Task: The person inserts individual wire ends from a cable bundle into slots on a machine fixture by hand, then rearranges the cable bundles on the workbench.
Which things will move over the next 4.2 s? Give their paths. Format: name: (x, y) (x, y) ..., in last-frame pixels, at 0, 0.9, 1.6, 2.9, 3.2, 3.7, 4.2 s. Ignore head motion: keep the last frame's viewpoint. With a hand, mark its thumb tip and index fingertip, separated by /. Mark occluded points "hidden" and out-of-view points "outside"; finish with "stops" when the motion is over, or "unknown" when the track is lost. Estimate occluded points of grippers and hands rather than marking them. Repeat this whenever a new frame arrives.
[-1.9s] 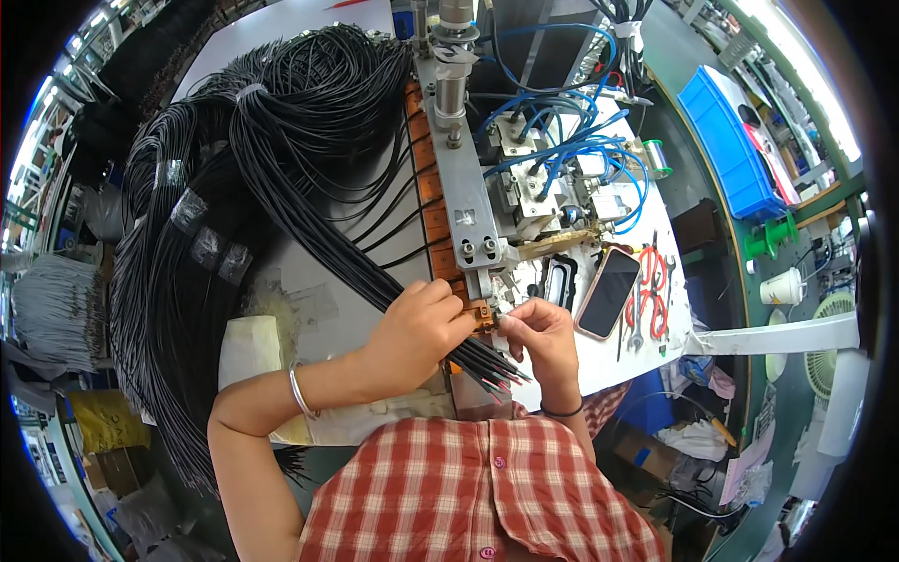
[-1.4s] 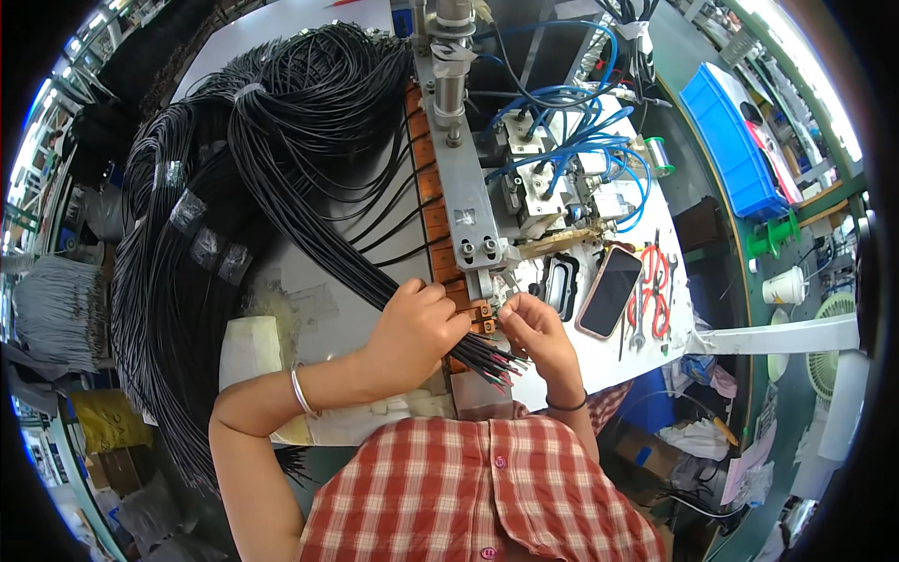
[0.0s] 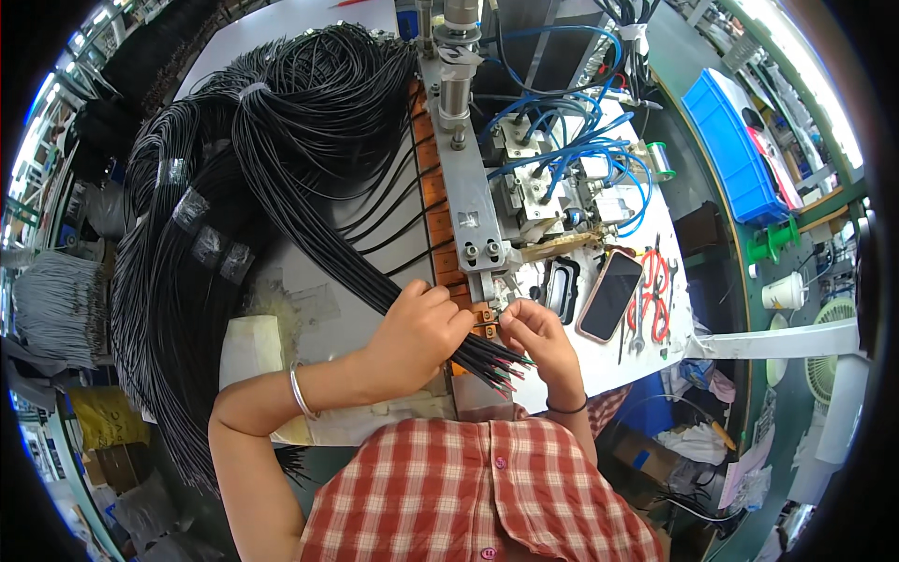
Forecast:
left hand: (437, 342)/(454, 331) (433, 342)/(460, 325) (436, 344)/(453, 328) (407, 333)/(424, 323) (434, 335)/(460, 319) (424, 342)/(453, 324) (428, 340)/(449, 326)
right hand: (502, 314)/(504, 324) (509, 316)/(508, 314) (510, 317)/(510, 310) (561, 539)/(551, 559) (566, 329)/(561, 323) (512, 317)/(506, 310) (505, 318)/(503, 318)

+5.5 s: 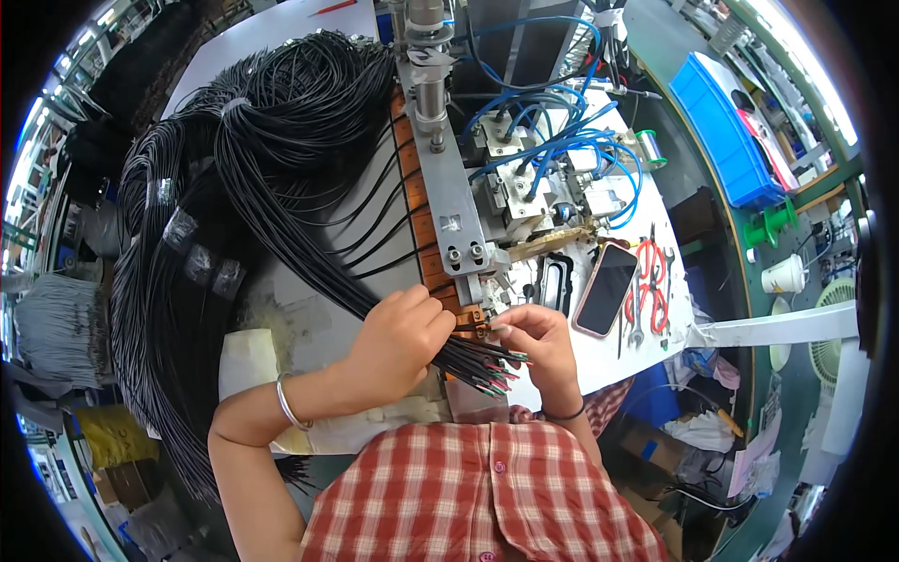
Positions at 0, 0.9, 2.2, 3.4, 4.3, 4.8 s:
right hand: (499, 327)/(495, 326) (493, 318)/(496, 324) (505, 322)/(506, 318) (501, 315)/(503, 309) (501, 323)/(500, 323) (498, 312)/(498, 322)

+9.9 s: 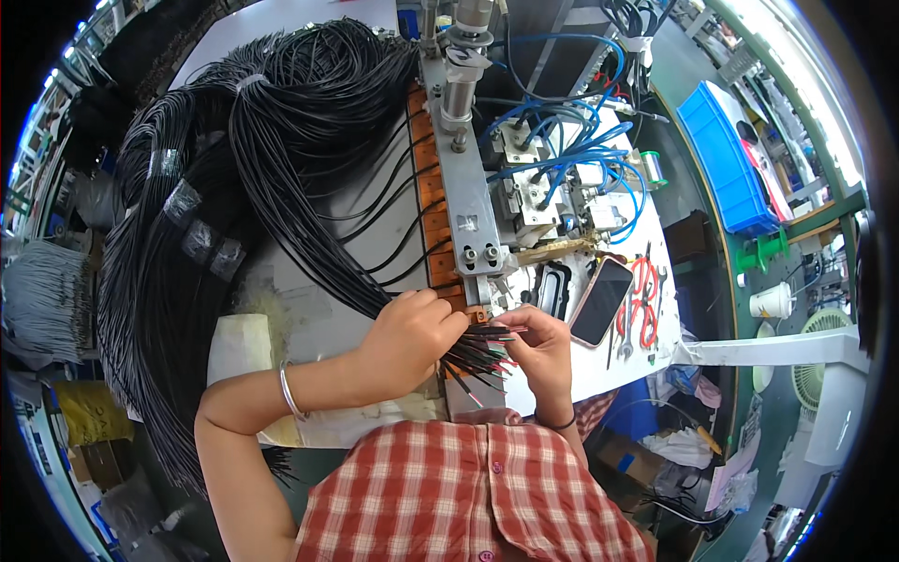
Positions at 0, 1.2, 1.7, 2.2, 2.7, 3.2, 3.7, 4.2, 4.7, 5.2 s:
black cable bundle with a single tie: (278, 173) (275, 175) (265, 176) (268, 157) (285, 138) (253, 135) (257, 132) (275, 163) (287, 166) (280, 161)
left hand: (433, 346)/(454, 331) (432, 341)/(441, 333) (401, 390)/(410, 386) (395, 446)/(429, 426) (408, 87)/(401, 81) (352, 23)/(350, 16) (376, 49)/(352, 19) (375, 324)/(373, 312) (439, 325)/(458, 310) (425, 346)/(454, 322)
right hand: (497, 332)/(495, 319) (494, 320)/(495, 328) (712, 529)/(733, 429) (398, 344)/(367, 343) (377, 366)/(381, 368) (378, 382)/(378, 381) (381, 373)/(368, 374) (469, 366)/(439, 366) (515, 310)/(505, 303) (500, 323)/(499, 317)

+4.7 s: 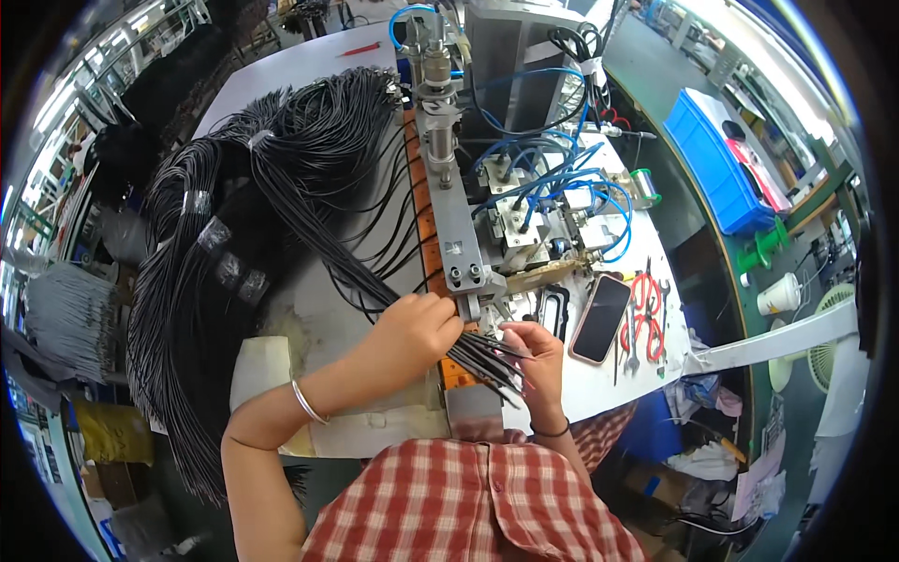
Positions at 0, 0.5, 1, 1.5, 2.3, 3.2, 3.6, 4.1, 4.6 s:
left hand: (438, 343)/(453, 327) (427, 363)/(451, 340) (432, 368)/(435, 357) (433, 363)/(435, 359) (431, 366)/(435, 357) (436, 361)/(441, 358) (423, 366)/(447, 348) (428, 366)/(435, 356) (424, 370)/(443, 354)
right hand: (512, 329)/(503, 324) (496, 341)/(495, 336) (493, 345)/(491, 346) (493, 336)/(494, 344) (493, 343)/(493, 342) (491, 343)/(494, 348) (493, 343)/(492, 338) (493, 347)/(493, 350) (495, 337)/(497, 346)

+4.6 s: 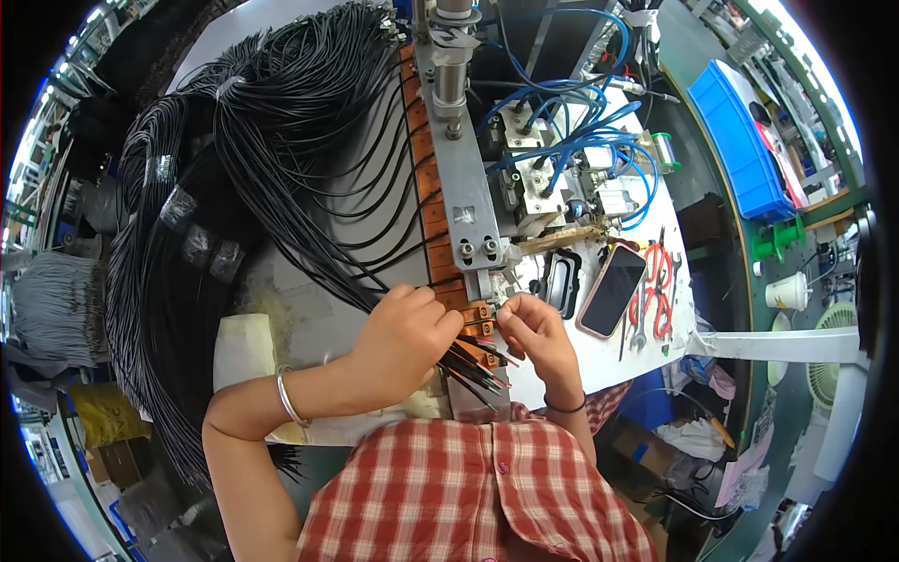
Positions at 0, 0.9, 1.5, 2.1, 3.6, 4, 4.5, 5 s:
left hand: (423, 349)/(446, 333) (423, 346)/(443, 330) (431, 350)/(448, 342) (403, 335)/(409, 328) (419, 342)/(433, 335) (420, 345)/(431, 341) (431, 337)/(434, 335) (425, 343)/(445, 323)

